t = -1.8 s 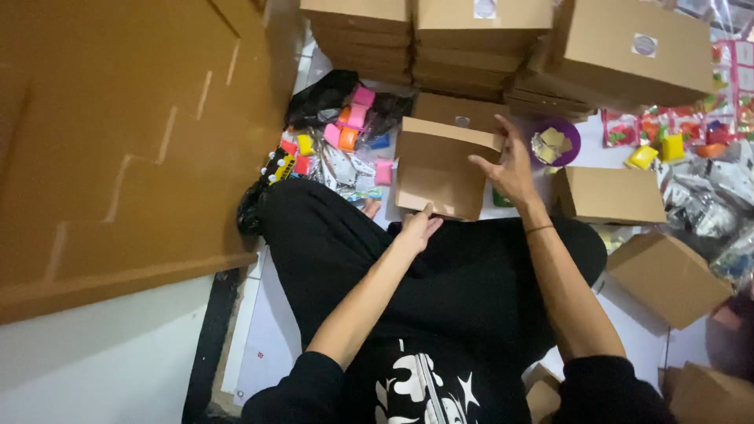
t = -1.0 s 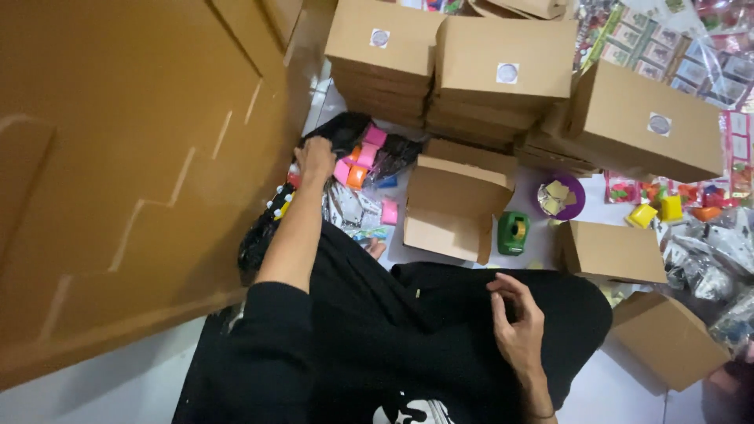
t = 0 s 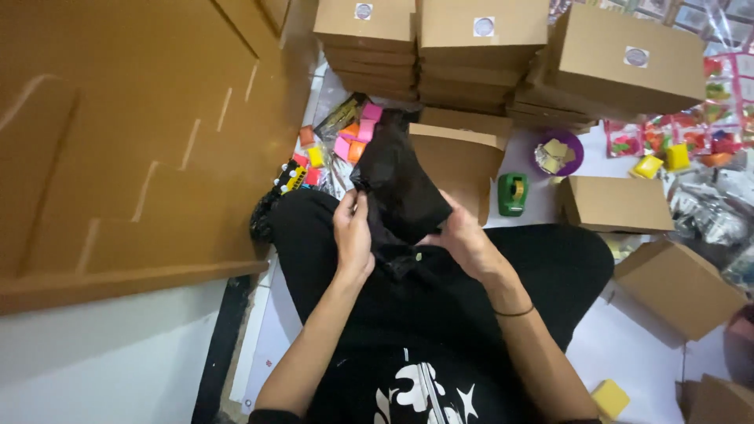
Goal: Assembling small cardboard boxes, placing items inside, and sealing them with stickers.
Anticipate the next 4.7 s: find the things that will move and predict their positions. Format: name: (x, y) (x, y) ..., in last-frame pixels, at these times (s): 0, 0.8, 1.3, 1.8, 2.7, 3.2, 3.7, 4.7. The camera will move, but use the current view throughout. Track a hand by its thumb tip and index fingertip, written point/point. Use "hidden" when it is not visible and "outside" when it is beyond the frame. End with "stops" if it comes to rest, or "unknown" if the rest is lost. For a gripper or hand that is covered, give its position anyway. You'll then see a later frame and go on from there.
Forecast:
black plastic bag: (397, 188) (505, 183) (476, 180) (502, 181) (505, 170) (484, 176) (501, 182) (453, 203)
left hand: (363, 193)/(369, 186) (481, 236)/(483, 217) (476, 183)/(471, 185) (444, 162)/(440, 168) (492, 155)/(488, 150) (437, 150)/(452, 134) (451, 191)/(484, 145) (435, 185)/(436, 196)
right hand: (443, 213)/(422, 186) (508, 155)/(504, 157) (470, 194)/(478, 187) (553, 169)/(546, 172) (485, 193)/(483, 198) (493, 177)/(533, 155) (554, 151)/(547, 144) (402, 132)/(391, 118)

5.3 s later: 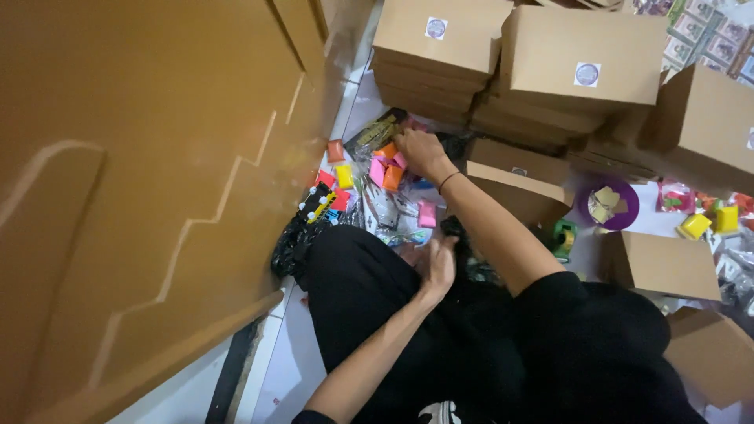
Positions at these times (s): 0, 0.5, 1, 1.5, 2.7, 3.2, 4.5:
black plastic bag: (469, 250) (422, 232) (432, 234) (427, 234) (549, 283) (575, 278) (446, 297)
bunch of pink clay packets: (410, 130) (400, 140) (390, 145) hidden (560, 312) (590, 272) hidden
left hand: (455, 235)/(451, 246) (392, 232)/(408, 241) (405, 230)/(413, 244) (405, 230)/(412, 243) (579, 317)/(592, 287) (530, 281)/(538, 279) (416, 294)/(415, 284)
right hand: (408, 151)/(401, 144) (409, 148)/(409, 145) (402, 141)/(398, 140) (393, 162)/(387, 158) (554, 298)/(562, 293) (597, 289)/(592, 267) (395, 168)/(396, 169)

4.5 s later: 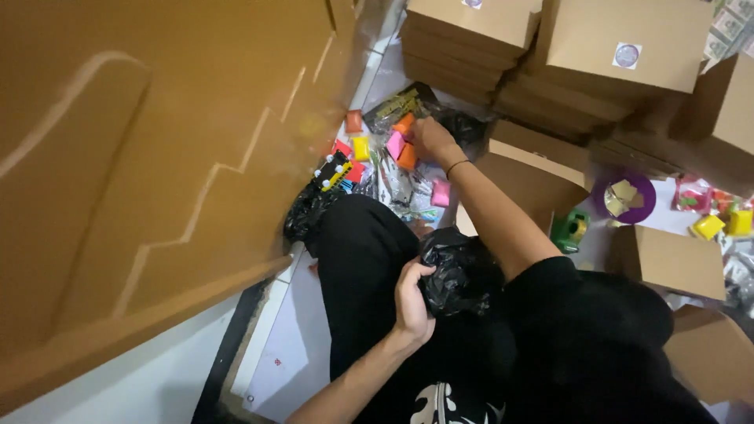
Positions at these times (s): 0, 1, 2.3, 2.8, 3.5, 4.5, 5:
black plastic bag: (459, 273) (464, 264) (538, 250) (531, 233) (563, 238) (591, 229) (576, 219)
left hand: (430, 268)/(429, 259) (431, 255)/(430, 248) (533, 229)/(533, 230) (545, 229)/(538, 228) (515, 197)/(527, 188) (543, 189)/(564, 181) (591, 199)/(591, 185)
right hand: (413, 145)/(414, 146) (432, 145)/(431, 141) (640, 303)/(621, 307) (537, 248)/(540, 245) (667, 310)/(675, 306) (736, 287)/outside (681, 243)/(668, 237)

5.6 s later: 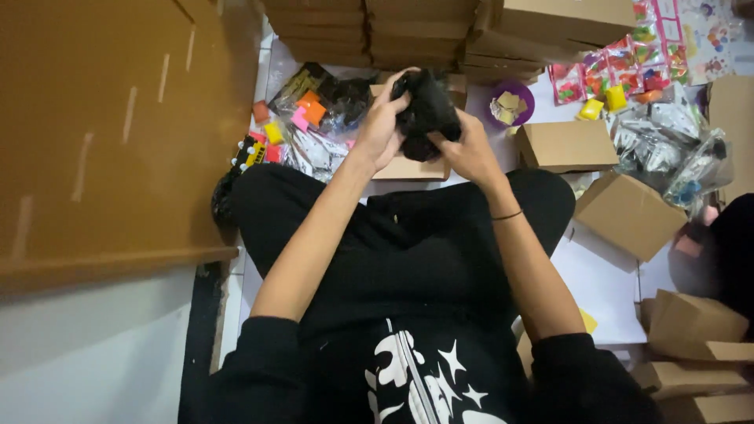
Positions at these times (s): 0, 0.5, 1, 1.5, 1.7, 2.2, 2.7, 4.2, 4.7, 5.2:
black plastic bag: (424, 114) (403, 144) (396, 162) (407, 161) (407, 160) (408, 161) (408, 161) hidden hidden hidden
left hand: (412, 92)/(417, 69) (389, 155)/(388, 144) (387, 171)/(388, 158) (398, 164)/(397, 154) (392, 153)/(393, 152) (374, 163)/(359, 168) (380, 170)/(376, 173) (391, 178)/(370, 181) (378, 168)/(369, 168) (371, 167)/(362, 163)
right hand: (431, 133)/(433, 125) (418, 162)/(418, 144) (406, 163)/(403, 159) (423, 170)/(415, 158) (436, 162)/(424, 152) (460, 122)/(462, 94) (469, 154)/(461, 127) (410, 175)/(407, 150) (382, 172)/(362, 154) (396, 178)/(393, 142)

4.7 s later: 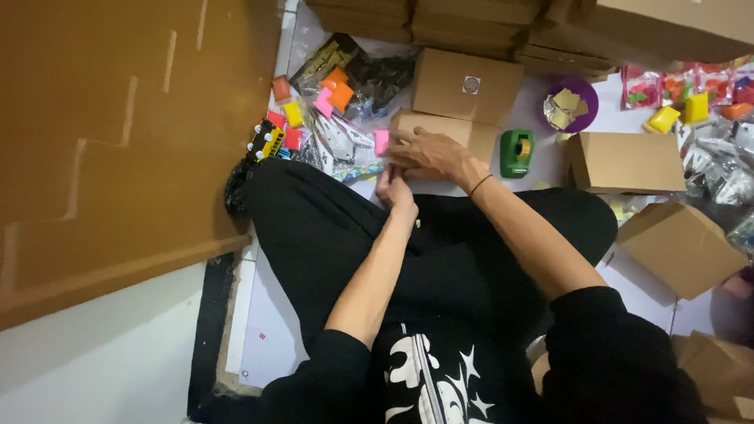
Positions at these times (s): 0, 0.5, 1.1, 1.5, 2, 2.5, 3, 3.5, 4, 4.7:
small brown cardboard box: (441, 147) (437, 146) (437, 157) (434, 153) (435, 150) (434, 150) (434, 151) (430, 149) (427, 157) (432, 165)
left hand: (401, 162)/(391, 160) (393, 161)/(384, 154) (390, 159)/(391, 168) (420, 200)/(396, 141) (399, 175)/(390, 165) (421, 186)/(391, 135) (407, 176)/(387, 141) (395, 175)/(386, 141) (400, 187)/(384, 171) (402, 187)/(424, 156)
right hand: (405, 174)/(385, 151) (420, 181)/(422, 141) (457, 177)/(477, 167) (466, 191)/(473, 173) (466, 195)/(474, 175) (486, 191)/(480, 188) (456, 194)/(476, 163) (466, 180)/(476, 171) (472, 189)/(477, 185) (555, 120)/(565, 115)

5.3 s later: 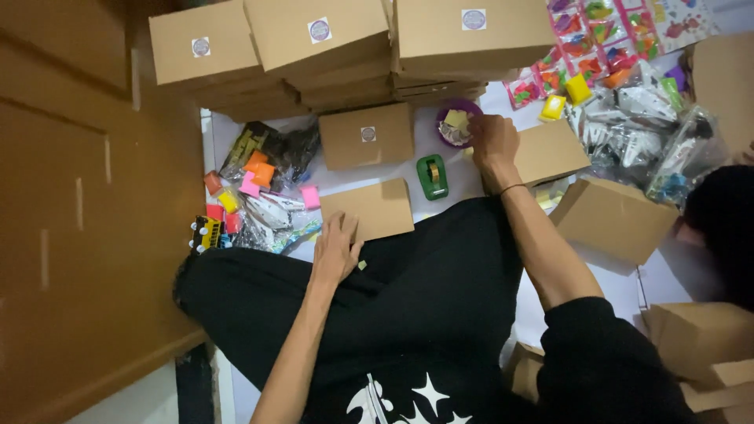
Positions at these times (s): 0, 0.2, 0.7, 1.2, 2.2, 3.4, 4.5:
small round-logo sticker: hidden hidden (369, 222) (350, 219) (346, 237) (350, 301) (357, 339)
left hand: (364, 241)/(357, 220) (358, 231)/(353, 224) (369, 218)/(369, 210) (337, 213)/(349, 217) (341, 239)/(358, 227) (332, 305)/(342, 303) (332, 312)/(351, 332)
right hand: (473, 124)/(471, 130) (479, 137)/(471, 133) (365, 243)/(369, 222) (355, 221)/(355, 217) (346, 234)/(345, 234) (349, 291)/(359, 292) (354, 335)/(378, 339)

